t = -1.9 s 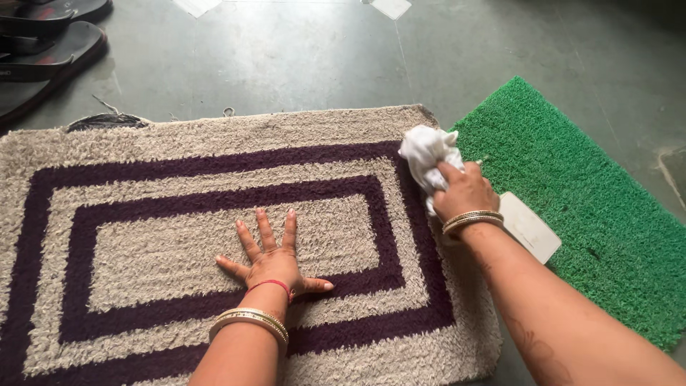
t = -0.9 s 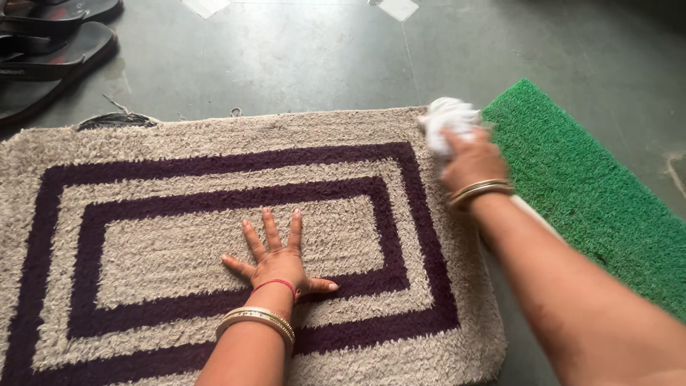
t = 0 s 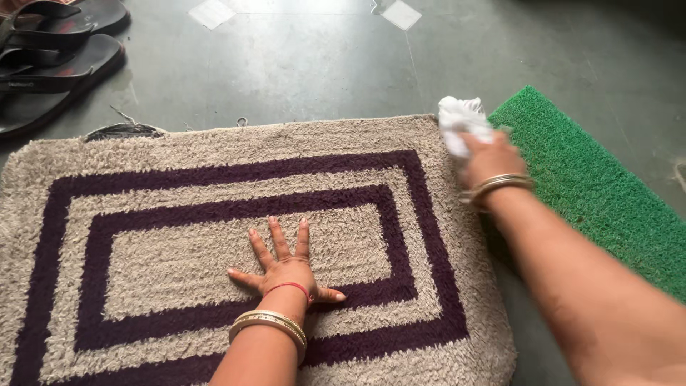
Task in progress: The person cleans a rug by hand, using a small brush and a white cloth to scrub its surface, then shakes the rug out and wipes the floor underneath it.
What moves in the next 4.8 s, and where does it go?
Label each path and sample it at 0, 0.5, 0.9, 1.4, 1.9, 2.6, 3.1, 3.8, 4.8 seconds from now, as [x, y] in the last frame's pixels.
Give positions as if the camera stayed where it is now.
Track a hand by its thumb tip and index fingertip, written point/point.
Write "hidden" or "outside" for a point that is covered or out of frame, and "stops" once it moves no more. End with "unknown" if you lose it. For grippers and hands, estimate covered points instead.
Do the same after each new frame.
white cloth: [462, 122] [349, 184] [433, 163] [386, 217] [408, 251] [555, 229] [519, 365] [434, 334] [327, 272]
left hand: [349, 303]/[303, 221] [347, 303]/[304, 222] [348, 303]/[303, 223] [348, 303]/[303, 223] [347, 306]/[313, 238] [400, 367]/[392, 320] outside/[440, 312] [405, 290]/[397, 242] [284, 334]/[294, 306]
right hand: [465, 164]/[457, 138] [398, 208]/[378, 201] [436, 205]/[440, 176] [415, 259]/[410, 238] [421, 308]/[417, 285] [502, 268]/[495, 267] [555, 289]/[516, 295] [435, 292]/[418, 207] [354, 289]/[339, 272]

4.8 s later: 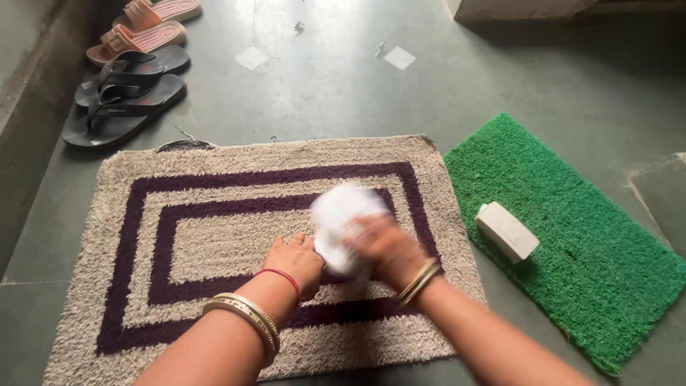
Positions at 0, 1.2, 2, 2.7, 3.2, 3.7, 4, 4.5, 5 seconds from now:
white cloth: [343, 223] [488, 186] [579, 202] stops
beige rug with purple rectangles: [263, 242] [263, 242] [282, 231] [306, 238] [287, 232] [295, 252] [305, 251] [283, 257] [289, 216]
left hand: [309, 275]/[317, 260] [302, 274]/[317, 255] [293, 285]/[317, 260] [426, 69]/[334, 15] [335, 194]/[294, 185] [403, 198]/[400, 174] [308, 170]/[282, 174] [451, 237]/[417, 155] [194, 267]/[215, 254]
right hand: [364, 244]/[352, 231] [527, 174]/[524, 165] [463, 296]/[487, 276] [432, 205]/[433, 209] [460, 165]/[449, 168] [438, 170]/[441, 162] [438, 173]/[453, 169] [456, 148]/[455, 146] [475, 98]/[470, 83]

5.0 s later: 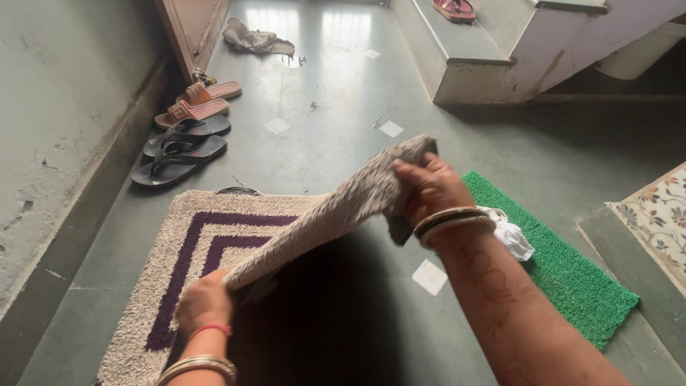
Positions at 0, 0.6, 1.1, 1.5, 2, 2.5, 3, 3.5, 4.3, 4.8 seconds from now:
beige rug with purple rectangles: [284, 249] [294, 244] [301, 264] [286, 263] [285, 265] [302, 253] [307, 235] [311, 188] [273, 231] [255, 258]
left hand: [209, 281]/[224, 275] [163, 298]/[151, 313] [265, 272]/[254, 292] [353, 188]/[348, 179] [348, 221]/[341, 203] [253, 276]/[268, 263] [217, 266]/[214, 275] [189, 178]/[185, 155] [85, 114]/[63, 113] [69, 156]/[64, 149]
right hand: [400, 160]/[399, 152] [448, 144]/[447, 140] [415, 161]/[414, 156] [405, 159]/[400, 154] [406, 159]/[404, 154] [415, 150]/[411, 144] [446, 139]/[445, 138] [531, 110]/[515, 106] [568, 166]/[568, 163] [524, 192]/[534, 208]

